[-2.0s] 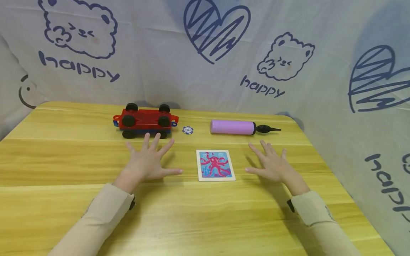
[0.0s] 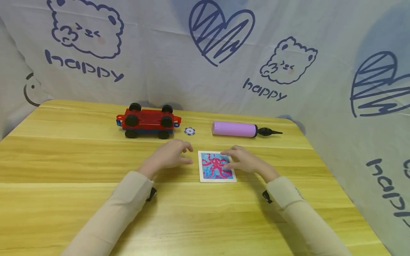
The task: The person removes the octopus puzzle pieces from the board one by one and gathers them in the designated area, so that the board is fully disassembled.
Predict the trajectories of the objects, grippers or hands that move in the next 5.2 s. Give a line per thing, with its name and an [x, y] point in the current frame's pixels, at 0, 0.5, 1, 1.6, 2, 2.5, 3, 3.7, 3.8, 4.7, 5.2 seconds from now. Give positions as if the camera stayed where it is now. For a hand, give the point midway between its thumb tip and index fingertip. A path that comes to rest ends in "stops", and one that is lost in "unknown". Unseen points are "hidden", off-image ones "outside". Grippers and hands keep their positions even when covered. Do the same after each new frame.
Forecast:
left hand: [192, 155] [197, 155] [201, 156] [205, 155] [204, 156] [203, 157] [203, 158] [202, 158] [202, 158] [204, 156] [205, 152]

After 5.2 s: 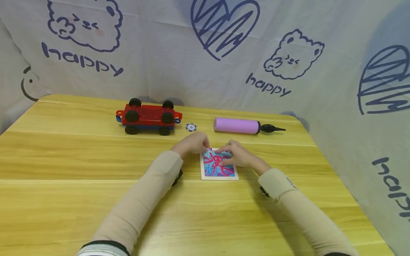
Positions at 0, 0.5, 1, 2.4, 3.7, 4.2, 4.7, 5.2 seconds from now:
blue and pink corner puzzle piece: [208, 152] [206, 151] [201, 150] [164, 149] stops
left hand: [207, 149] [206, 146] [201, 143] [166, 142] [174, 142] [186, 142] [201, 146] [214, 152]

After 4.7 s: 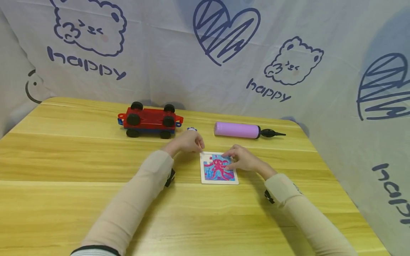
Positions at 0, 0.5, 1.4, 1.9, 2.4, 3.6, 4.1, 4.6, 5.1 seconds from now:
left hand: [201, 149] [214, 156] [215, 160] [215, 159] [214, 159] [214, 157] stops

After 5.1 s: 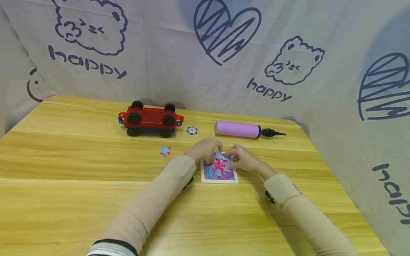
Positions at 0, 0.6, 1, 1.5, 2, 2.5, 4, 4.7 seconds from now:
blue and pink edge puzzle piece: [218, 156] [213, 151] [205, 147] [192, 145] [183, 147] [180, 150] stops
left hand: [216, 156] [212, 148] [202, 147] [189, 141] [180, 143] [177, 145] [185, 145] [195, 146]

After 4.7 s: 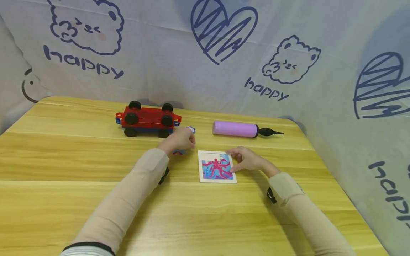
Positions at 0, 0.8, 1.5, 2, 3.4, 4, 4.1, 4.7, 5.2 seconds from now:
mostly light blue corner puzzle piece: [224, 157] [224, 157] [224, 157] [224, 157] [225, 156] [225, 154] [224, 154] [216, 150] [202, 147]
left hand: [193, 146] [213, 151] [219, 156] [219, 157] [219, 155] [221, 150] [220, 149] [213, 143] [200, 140]

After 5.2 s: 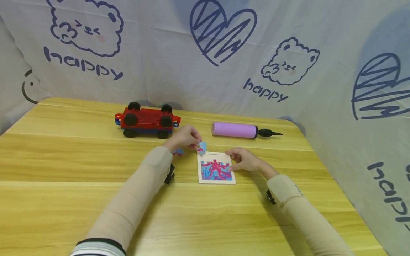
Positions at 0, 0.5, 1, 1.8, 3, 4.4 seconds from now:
mostly light blue corner puzzle piece: [201, 148] [194, 149] [192, 150] [191, 152] hidden hidden
left hand: [199, 141] [192, 143] [190, 144] [192, 145] [202, 153] [205, 165]
right hand: [224, 159] [224, 159] [224, 159] [224, 159] [215, 165] [215, 169]

